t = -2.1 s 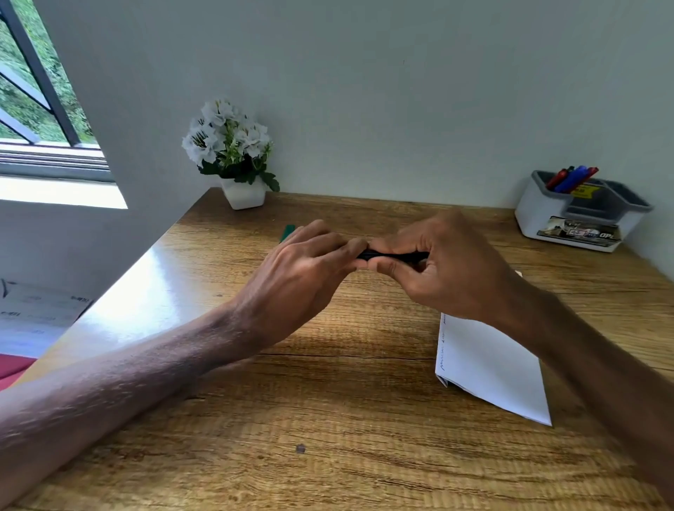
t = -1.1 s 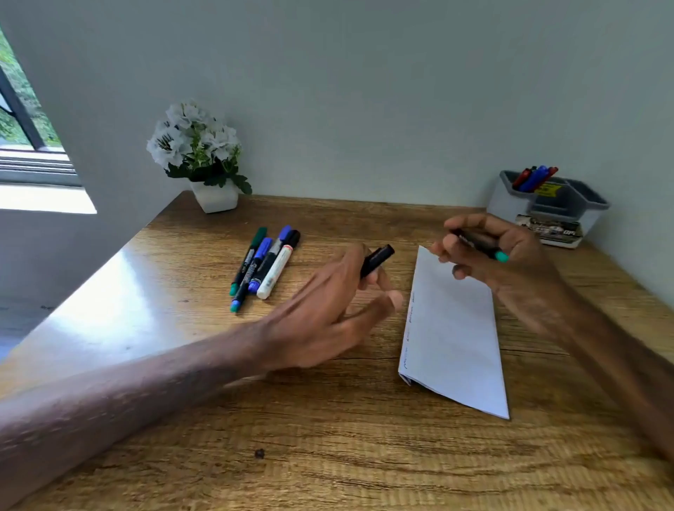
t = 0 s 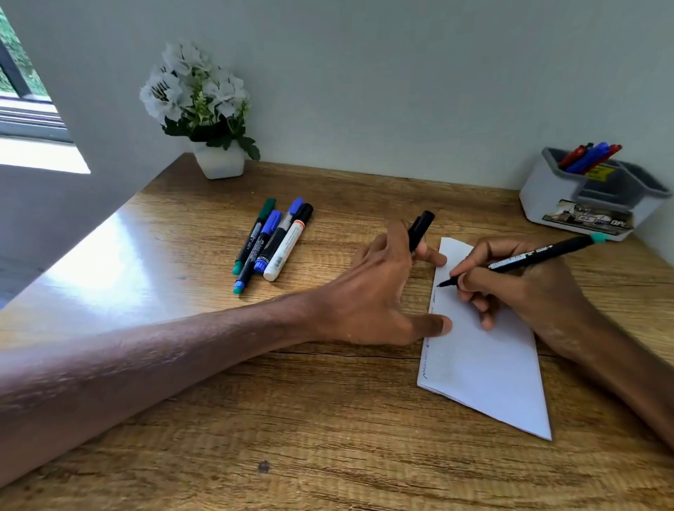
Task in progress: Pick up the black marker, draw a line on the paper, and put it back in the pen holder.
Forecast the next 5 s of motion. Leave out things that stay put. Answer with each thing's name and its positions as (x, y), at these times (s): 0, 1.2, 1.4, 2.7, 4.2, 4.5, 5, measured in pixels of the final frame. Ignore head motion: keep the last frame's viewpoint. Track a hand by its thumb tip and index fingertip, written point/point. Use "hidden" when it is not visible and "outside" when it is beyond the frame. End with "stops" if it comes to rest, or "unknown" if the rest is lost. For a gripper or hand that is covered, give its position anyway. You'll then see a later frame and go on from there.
thin black marker with teal end: (523, 259) (514, 254) (515, 254) (496, 231) (497, 227) stops
right hand: (460, 276)/(455, 279) (450, 269)/(453, 278) (451, 269)/(453, 278) (453, 266)/(448, 267) (453, 259)/(448, 259) stops

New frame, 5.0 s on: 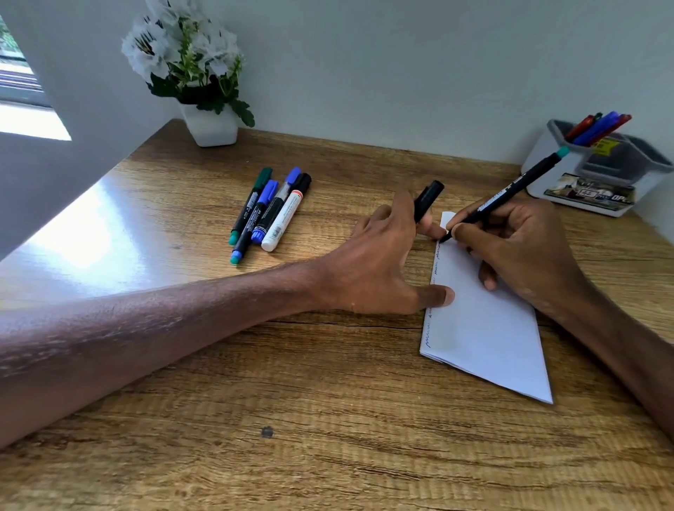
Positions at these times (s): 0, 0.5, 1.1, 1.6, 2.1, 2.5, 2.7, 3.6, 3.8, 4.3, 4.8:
thin black marker with teal end: (504, 195) (555, 181) (550, 184) (517, 201) (505, 205) (494, 196) (521, 188) outside outside outside outside
slim black marker cap: (428, 199) (420, 191) (435, 207) (438, 209) (439, 213) (455, 194) (501, 159) outside outside outside outside
left hand: (449, 298)/(426, 222) (432, 207)/(419, 221) (431, 220)/(427, 231) (441, 215)/(427, 242) (444, 219)/(431, 247) (447, 203)/(450, 203) (503, 172)/(498, 174) (501, 205)/(478, 216) (502, 209)/(484, 218) (500, 209)/(490, 216) (498, 208)/(494, 216)
right hand: (459, 227)/(452, 228) (494, 197)/(478, 196) (501, 196)/(489, 192) (473, 214)/(461, 203) (464, 218)/(458, 205) (539, 184)/(537, 167) (526, 204)/(524, 179) outside outside outside outside

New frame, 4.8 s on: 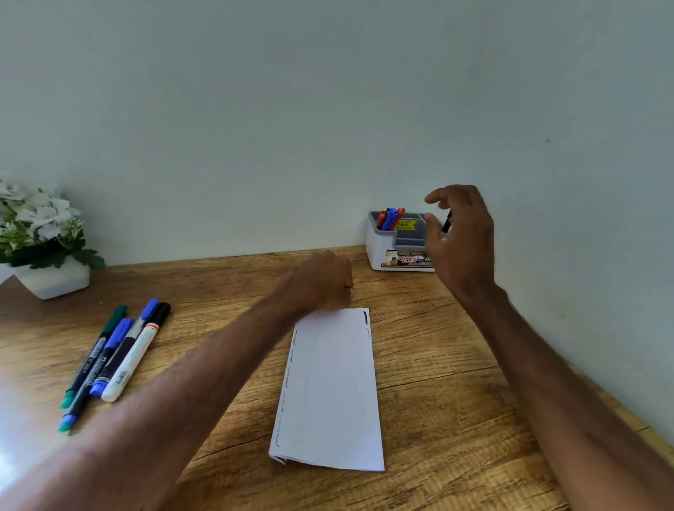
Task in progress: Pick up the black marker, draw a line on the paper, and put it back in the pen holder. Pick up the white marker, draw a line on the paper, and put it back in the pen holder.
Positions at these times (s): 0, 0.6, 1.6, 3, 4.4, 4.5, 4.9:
white whiteboard marker: (133, 358) (133, 358) (162, 364) (244, 321) (269, 349) (274, 349) (277, 333)
wide black marker cap: (159, 314) hidden hidden (206, 324) (246, 344) (241, 346) (237, 334)
left hand: (346, 288)/(342, 297) (243, 276)/(252, 280) (156, 343)/(184, 323) (198, 335)/(202, 314) (218, 356)/(226, 329) (217, 357)/(225, 330) (216, 349)/(221, 322)
right hand: (426, 220)/(431, 202) (293, 285)/(287, 278) (240, 360)/(227, 357) (256, 325)/(251, 302) (237, 361)/(222, 339) (234, 361)/(224, 337) (231, 352)/(231, 310)

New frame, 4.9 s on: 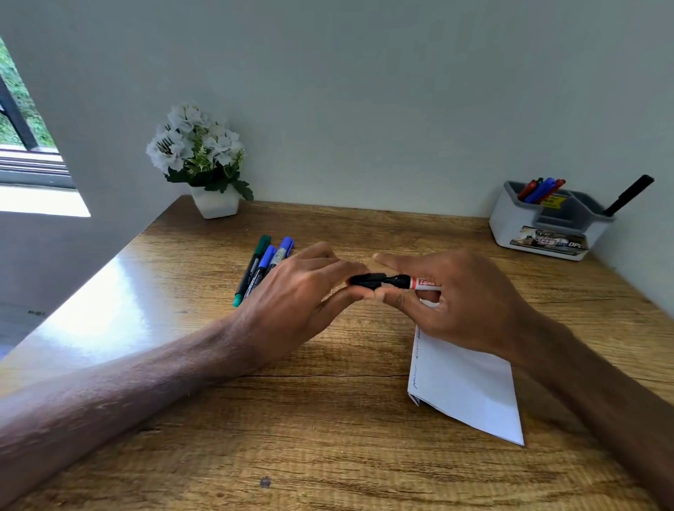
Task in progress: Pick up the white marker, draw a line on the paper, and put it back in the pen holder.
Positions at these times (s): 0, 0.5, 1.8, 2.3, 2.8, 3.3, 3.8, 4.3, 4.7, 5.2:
white whiteboard marker: (430, 284) (477, 242) (471, 253) (465, 257) (464, 257) (463, 254) (464, 252) (464, 251) (490, 237) (482, 236)
wide black marker cap: (366, 280) (365, 274) (427, 313) (426, 313) (427, 313) (427, 313) (427, 313) (425, 314) (424, 306) (386, 257)
left hand: (364, 288)/(363, 265) (371, 279)/(371, 283) (430, 309)/(420, 319) (428, 309)/(418, 320) (427, 308)/(417, 317) (427, 307)/(417, 319) (427, 311)/(418, 318) (428, 310)/(418, 319) (426, 303)/(422, 309) (390, 260)/(396, 262)
right hand: (378, 293)/(373, 256) (478, 230)/(456, 222) (437, 274)/(432, 275) (432, 277)/(428, 275) (431, 275)/(428, 273) (431, 271)/(429, 272) (430, 267)/(430, 271) (431, 265)/(432, 266) (451, 249)/(446, 247) (446, 242)/(435, 238)

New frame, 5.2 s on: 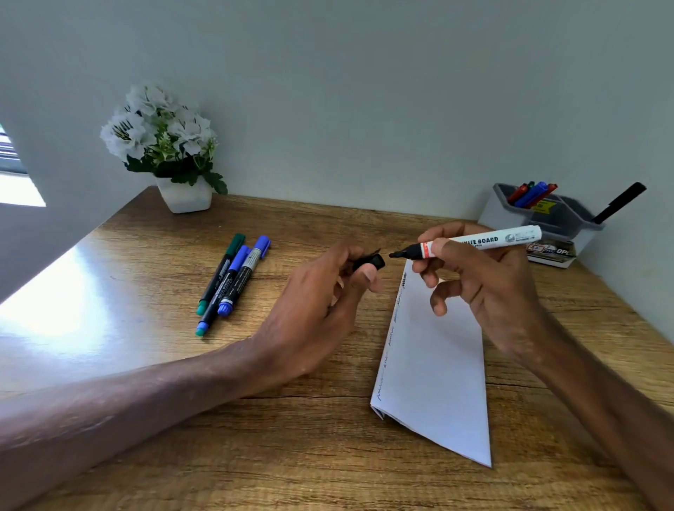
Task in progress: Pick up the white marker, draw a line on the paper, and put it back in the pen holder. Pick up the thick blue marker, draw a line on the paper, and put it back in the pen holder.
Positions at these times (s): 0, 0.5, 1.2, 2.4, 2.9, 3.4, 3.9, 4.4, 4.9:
white whiteboard marker: (472, 242) (467, 248) (447, 250) (559, 215) (627, 197) (595, 214) hidden hidden hidden
wide black marker cap: (368, 262) (374, 267) (388, 273) (592, 173) (670, 172) (614, 200) (604, 209) stops
left hand: (372, 266)/(378, 267) (375, 275)/(382, 270) (377, 279)/(380, 300) (500, 269)/(476, 277) (490, 286)/(486, 289) (489, 288)/(486, 291) (486, 289)/(488, 290) (468, 279)/(472, 283) (312, 220)/(318, 224)
right hand: (433, 248)/(421, 243) (423, 257)/(414, 253) (412, 271)/(401, 258) (557, 195)/(606, 143) (654, 180)/outside (619, 202)/(614, 186) (599, 198)/(596, 187) (505, 202)/(497, 193) (376, 278)/(365, 267)

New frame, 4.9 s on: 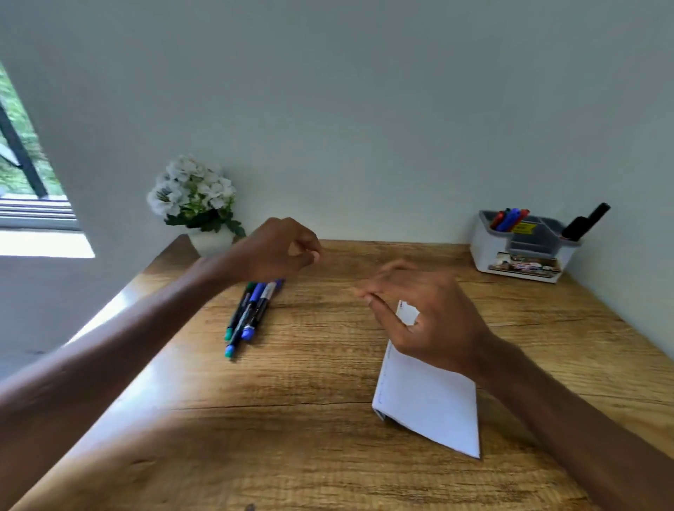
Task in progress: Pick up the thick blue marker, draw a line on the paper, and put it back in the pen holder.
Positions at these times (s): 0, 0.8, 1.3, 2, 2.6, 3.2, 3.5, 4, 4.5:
thick blue marker: (260, 310) (298, 311) (327, 311) (399, 278) (427, 279) (433, 287) (435, 278) (455, 257) (460, 275)
blue marker cap: (283, 280) (295, 282) (300, 287) (363, 265) (390, 267) (397, 276) (386, 274) (376, 269) (384, 273)
left hand: (317, 255)/(322, 257) (296, 287)/(307, 284) (298, 296)/(312, 285) (366, 277)/(375, 255) (382, 270)/(393, 251) (383, 277)/(387, 268) (383, 270)/(381, 259) (390, 275)/(373, 295) (396, 277)/(388, 296)
right hand: (370, 300)/(361, 291) (363, 313)/(353, 303) (367, 309)/(357, 300) (382, 281)/(383, 259) (395, 276)/(391, 257) (392, 282)/(392, 260) (412, 264)/(408, 262) (444, 263)/(435, 238) (425, 265)/(418, 268)

